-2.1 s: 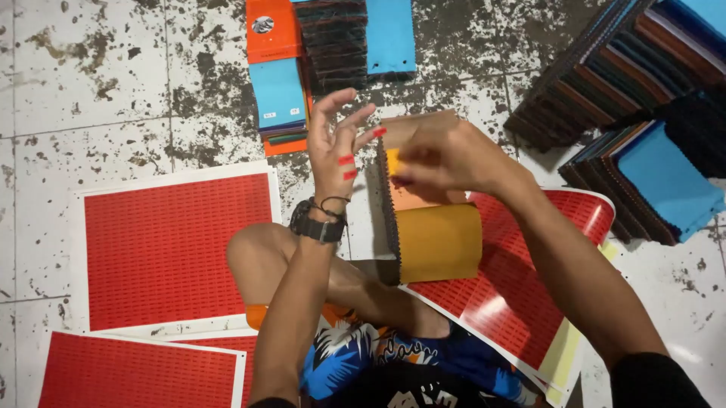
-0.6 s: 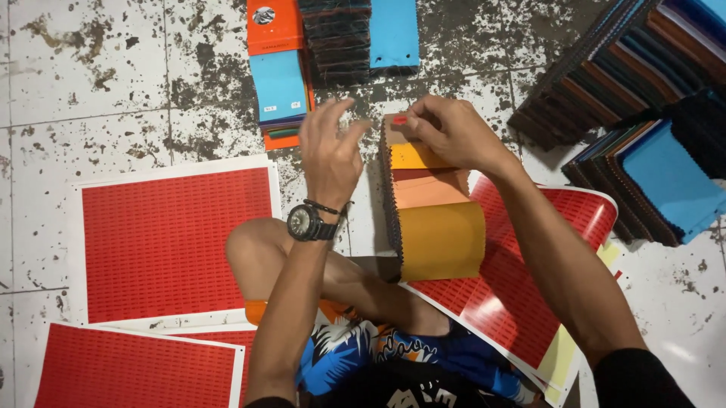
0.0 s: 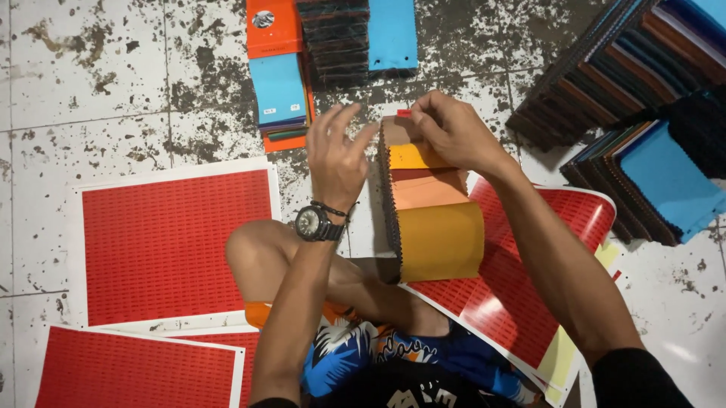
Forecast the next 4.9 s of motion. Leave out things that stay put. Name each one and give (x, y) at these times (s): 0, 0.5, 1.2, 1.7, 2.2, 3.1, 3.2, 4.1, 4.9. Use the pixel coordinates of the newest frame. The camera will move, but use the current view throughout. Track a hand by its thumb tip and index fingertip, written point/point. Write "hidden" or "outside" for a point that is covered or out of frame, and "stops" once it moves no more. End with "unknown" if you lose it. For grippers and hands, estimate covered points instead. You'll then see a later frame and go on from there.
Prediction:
small red sticker: (404, 113) (393, 126) (395, 123) (394, 125) hidden hidden hidden hidden hidden
small red sticker: hidden hidden hidden hidden (357, 163) (400, 149) (398, 147) (393, 125) hidden
left hand: (355, 132)/(373, 127) (344, 138)/(361, 133) (362, 136)/(391, 128) (357, 134)/(383, 122) (365, 128)/(363, 87) (384, 100)/(384, 85) (375, 98)/(381, 87) (367, 136)/(391, 128) (357, 112)/(357, 92)
right hand: (418, 115)/(414, 117) (403, 121)/(401, 128) (402, 132)/(403, 139) (410, 132)/(412, 121) (414, 155)/(414, 150) (410, 154)/(405, 152) (410, 149)/(408, 153) (400, 136)/(402, 136) (411, 148)/(410, 145)

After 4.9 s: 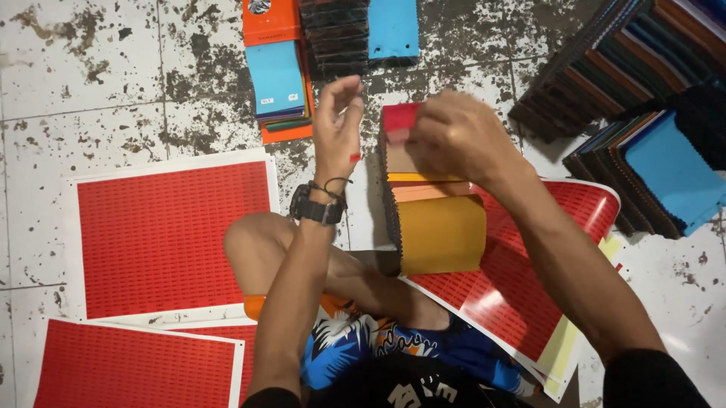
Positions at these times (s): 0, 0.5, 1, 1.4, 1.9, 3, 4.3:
small red sticker: (355, 158) (398, 151) (395, 144) (395, 116) (396, 115) hidden hidden
left hand: (358, 101)/(358, 80) (391, 81)/(402, 68) (370, 85)/(369, 73) (366, 124)/(376, 120) (378, 132)/(392, 120) (374, 140)/(396, 127) (394, 144)/(400, 127)
right hand: (413, 137)/(412, 134) (411, 153)/(407, 157) (409, 146)/(406, 152) (407, 122)/(404, 121) (403, 117)/(404, 118) (426, 188)/(416, 144) (467, 268)/(442, 271)

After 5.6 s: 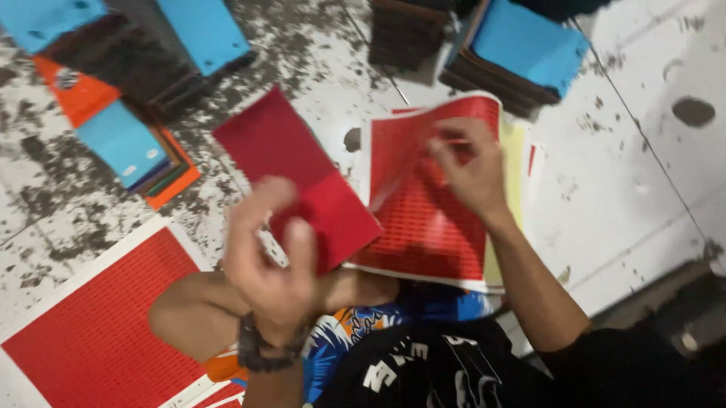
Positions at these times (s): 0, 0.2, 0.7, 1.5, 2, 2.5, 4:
partly peeled red sticker sheet: (433, 198) (438, 194) (448, 209) (442, 205) (448, 204) (446, 205) (442, 207)
left hand: (309, 224)/(286, 191) (495, 216)/(506, 210) (485, 185)/(490, 147) (470, 189)/(491, 148) (494, 158)/(488, 152) (480, 161)/(503, 125) (483, 135)/(458, 70)
right hand: (429, 143)/(438, 125) (467, 169)/(497, 150) (498, 185)/(505, 166) (486, 159)/(493, 157) (493, 182)/(494, 166) (480, 158)/(485, 159) (484, 147)/(487, 147)

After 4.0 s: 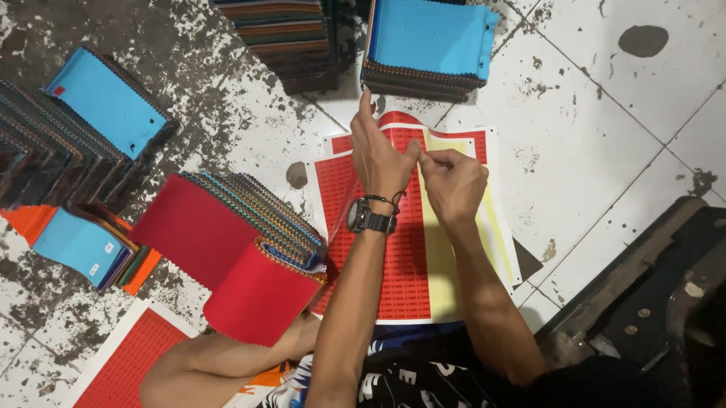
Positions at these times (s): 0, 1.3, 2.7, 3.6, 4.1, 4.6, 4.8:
left hand: (415, 145)/(366, 90) (413, 142)/(378, 94) (405, 133)/(362, 96) (404, 136)/(362, 93) (403, 135)/(359, 93) (359, 109)/(341, 91) (356, 112)/(340, 93)
right hand: (421, 156)/(426, 154) (421, 144)/(426, 144) (430, 135)/(436, 135) (406, 138)/(419, 136) (428, 129)/(434, 128) (402, 161)/(401, 164) (392, 158)/(395, 163)

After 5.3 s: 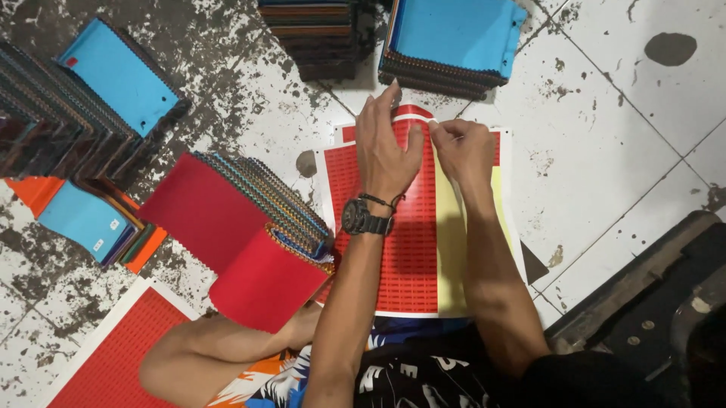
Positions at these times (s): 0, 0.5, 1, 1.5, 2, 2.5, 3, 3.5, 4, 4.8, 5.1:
small red sticker: hidden hidden hidden (294, 158) (115, 267) (147, 248) (160, 211) (164, 210) (160, 214) hidden hidden
small red sticker: hidden hidden hidden hidden hidden hidden hidden hidden hidden (145, 234) (155, 222)
left hand: (417, 128)/(396, 84) (417, 138)/(391, 90) (376, 105)/(348, 82) (247, 178)/(242, 140) (59, 310)/(125, 262) (78, 295)/(134, 252) (157, 262)/(155, 241) (171, 246)/(167, 221) (155, 252)/(117, 229) (142, 245)/(93, 233) (148, 254)/(143, 231)
right hand: (425, 126)/(432, 129) (435, 127)/(437, 127) (431, 158)/(429, 159) (337, 188)/(340, 178) (174, 225)/(156, 222) (174, 237)/(173, 232) (169, 210)/(171, 205) (183, 213)/(185, 206) (162, 205)/(167, 198) (169, 218)/(173, 220) (171, 210)/(183, 213)

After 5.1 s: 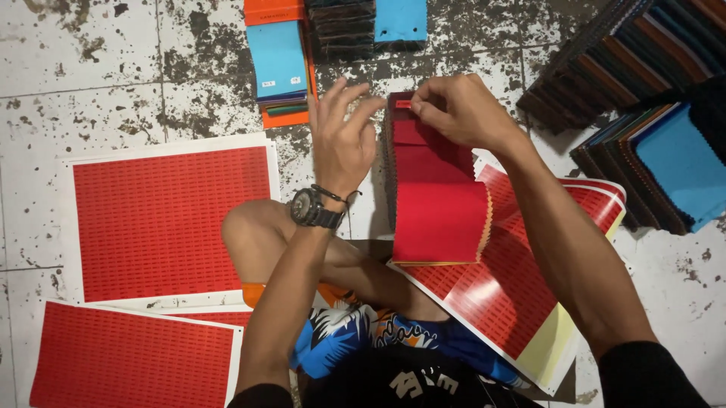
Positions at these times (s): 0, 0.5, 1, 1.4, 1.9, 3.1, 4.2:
small red sticker: hidden hidden hidden (368, 101) (390, 112) (398, 117) (408, 101)
left hand: (360, 121)/(381, 103) (364, 118)/(396, 101) (372, 123)/(395, 104) (351, 116)/(354, 79) (367, 103)/(372, 79) (380, 112)/(389, 83) (368, 116)/(404, 98)
right hand: (414, 106)/(417, 115) (415, 100)/(414, 111) (412, 97)/(418, 94) (412, 101)/(414, 90) (410, 136)/(411, 117) (410, 122)/(406, 127) (413, 105)/(430, 110)

